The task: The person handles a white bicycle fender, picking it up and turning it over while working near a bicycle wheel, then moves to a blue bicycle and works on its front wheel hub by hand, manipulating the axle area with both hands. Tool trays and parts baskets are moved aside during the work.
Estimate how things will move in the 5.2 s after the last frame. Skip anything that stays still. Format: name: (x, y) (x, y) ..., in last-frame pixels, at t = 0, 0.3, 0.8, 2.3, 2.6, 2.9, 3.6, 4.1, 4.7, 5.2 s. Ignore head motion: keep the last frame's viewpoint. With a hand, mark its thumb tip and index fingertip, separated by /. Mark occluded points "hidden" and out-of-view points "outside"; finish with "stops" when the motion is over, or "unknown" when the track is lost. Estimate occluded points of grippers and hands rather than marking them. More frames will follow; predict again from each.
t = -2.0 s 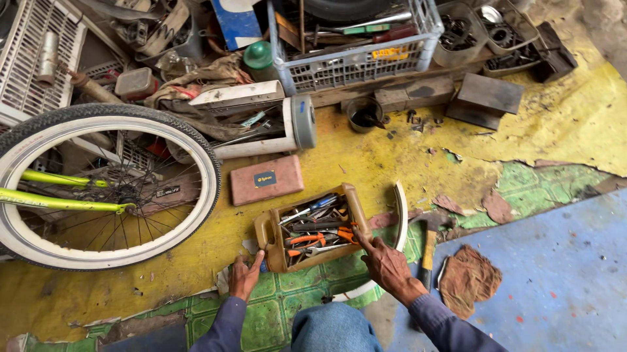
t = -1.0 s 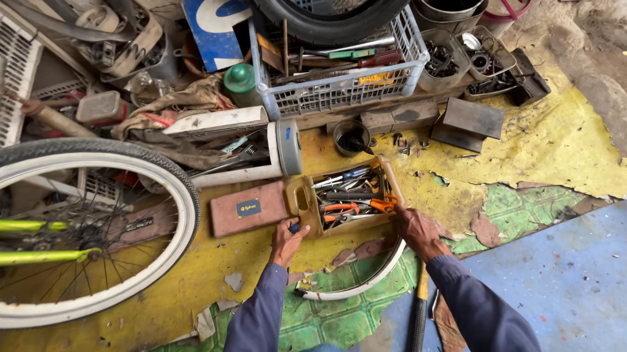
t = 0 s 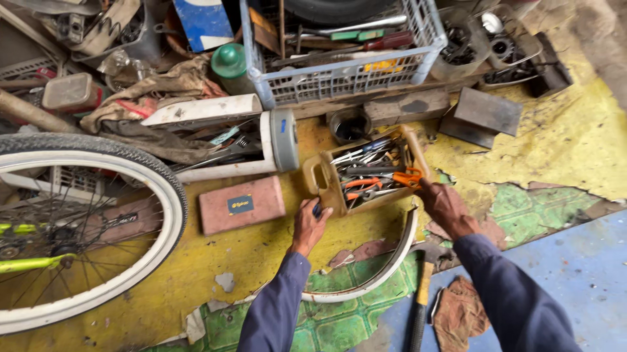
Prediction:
cut-open yellow jug tool tray: (370, 172) (360, 187) (365, 205) stops
hammer with yellow and black handle: (422, 293) (422, 293) (422, 293) outside outside (479, 339) (389, 84) (321, 56) (312, 59) (312, 59)
small oil cup with brush: (350, 125) (350, 125) (350, 125) (350, 125) (350, 125) (350, 125) (350, 125) (350, 125) (349, 154) (338, 153)
thin black rod: hidden hidden hidden (267, 315) (242, 285) (212, 249) (214, 183) (231, 192) hidden hidden
left hand: (331, 207)/(318, 196) (322, 225)/(309, 215) (309, 232)/(295, 223) (336, 302)/(324, 287) (331, 259)/(314, 238) (285, 194)/(260, 174) (286, 163)/(285, 154) (282, 174)/(281, 161) (280, 180)/(277, 162) (280, 186)/(274, 162)
right hand: (415, 190)/(419, 185) (412, 221)/(409, 203) outside outside (462, 349)/(464, 350) (471, 313)/(485, 306) (423, 118)/(433, 103) (342, 60)/(342, 40) (368, 145)/(376, 145) (362, 152)/(368, 151)

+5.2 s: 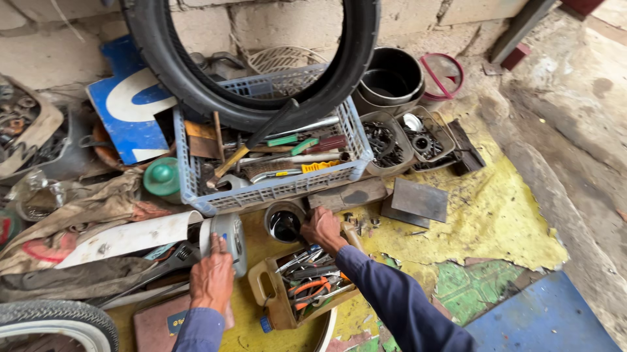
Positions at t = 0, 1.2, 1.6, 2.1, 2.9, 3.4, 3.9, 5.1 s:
small oil cup with brush: (284, 222) (454, 122) (419, 68) (396, 72) (374, 130) (393, 123) (380, 138) (384, 142)
left hand: (226, 266)/(218, 241) (226, 272)/(210, 242) (224, 275)/(207, 242) (228, 276)/(211, 246) stops
right hand: (305, 223)/(311, 220) (473, 125)/(474, 133) (437, 74)/(436, 81) (412, 77)/(413, 84) (390, 130)/(393, 135) (413, 125)/(411, 128) (397, 138)/(397, 142) (415, 225)/(416, 185)

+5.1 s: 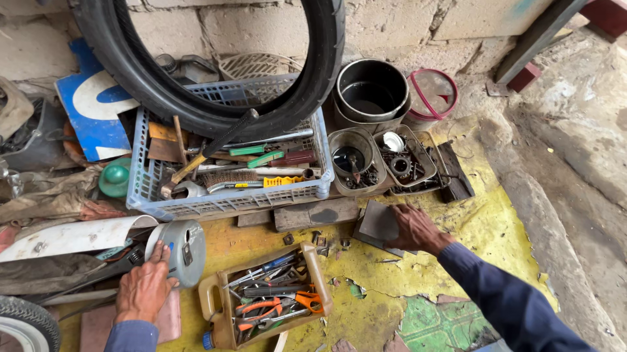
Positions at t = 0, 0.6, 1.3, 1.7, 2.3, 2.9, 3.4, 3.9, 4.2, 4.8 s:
steel I-beam block: (382, 226) (388, 209) (393, 209) stops
right hand: (385, 248)/(392, 205) (379, 239)/(379, 212) (313, 296)/(323, 278) (314, 273)/(318, 259) (303, 235)/(308, 238) (328, 243)/(328, 235) (358, 276)/(347, 268) (418, 194)/(414, 189) (460, 169)/(456, 163) (456, 171)/(455, 165)

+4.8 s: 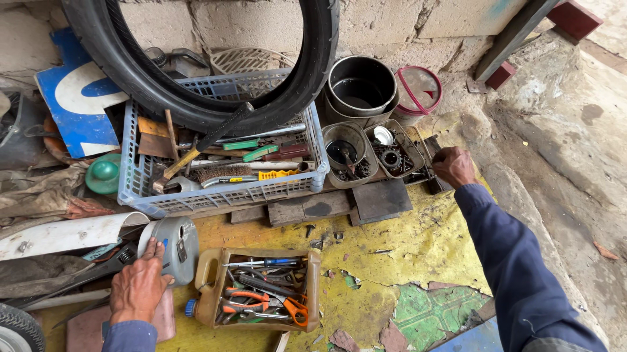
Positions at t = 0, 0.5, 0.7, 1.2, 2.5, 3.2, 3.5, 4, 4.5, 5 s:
cut-open yellow jug tool tray: (260, 288) (260, 288) (260, 288) (260, 288) (257, 287) (253, 263) (255, 273) stops
right hand: (436, 163)/(435, 157) (356, 257)/(353, 252) (327, 252)/(322, 240) (332, 244)/(324, 232) (274, 337)/(283, 323) (282, 300)/(286, 290) (331, 243)/(333, 241) (331, 228)/(334, 209) (335, 232)/(357, 207) (328, 234)/(348, 208)

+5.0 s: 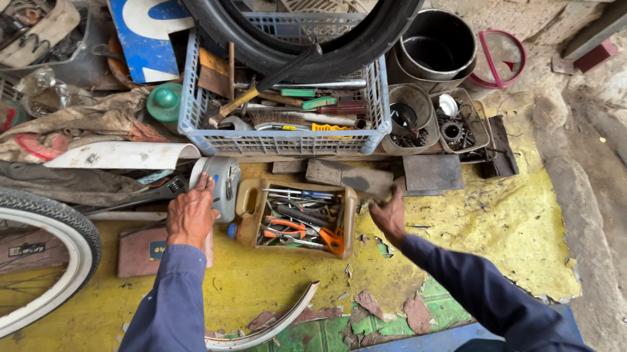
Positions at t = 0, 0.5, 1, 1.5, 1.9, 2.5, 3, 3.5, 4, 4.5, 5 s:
cut-open yellow jug tool tray: (296, 217) (296, 217) (296, 217) (296, 217) (296, 217) (296, 217) (296, 217) (296, 217) (296, 217) (296, 212) (298, 192)
long stained wooden block: (350, 178) (338, 180) (452, 215) (462, 211) stops
small flat wooden block: (288, 167) (288, 167) (288, 167) (288, 167) (285, 170) (352, 176) (513, 174) hidden hidden hidden hidden
right hand: (369, 198)/(394, 176) (365, 205)/(373, 175) (483, 230)/(485, 200) (306, 180)/(299, 167) (286, 173)/(289, 174) (353, 187)/(364, 179) (511, 177)/(535, 182) (515, 161)/(525, 177) (321, 277)/(336, 290) (304, 233)/(287, 252) (305, 215)/(289, 227)

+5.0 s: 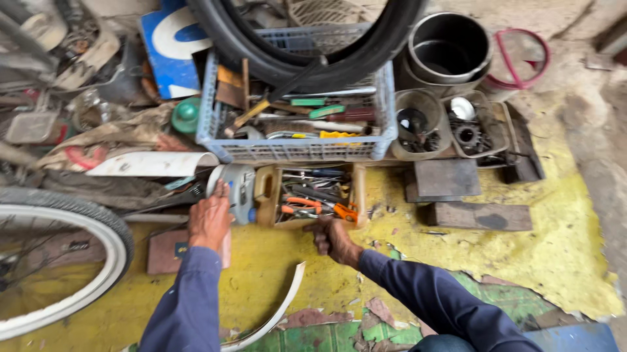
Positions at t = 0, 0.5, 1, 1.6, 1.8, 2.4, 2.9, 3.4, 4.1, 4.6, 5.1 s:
long stained wooden block: (480, 216) (480, 216) (471, 213) (450, 212) (451, 216) (451, 216) (451, 216) (451, 216) (451, 216) hidden hidden
left hand: (232, 217)/(225, 183) (230, 218)/(223, 186) (229, 217)/(223, 185) (229, 216)/(222, 184) (231, 216)/(224, 183) (237, 204)/(222, 195) (253, 335)/(243, 316) outside unknown
right hand: (319, 218)/(303, 230) (479, 239)/(501, 203) (470, 228)/(474, 196) (449, 227)/(449, 199) (468, 221)/(459, 221) (400, 293)/(393, 273) outside unknown

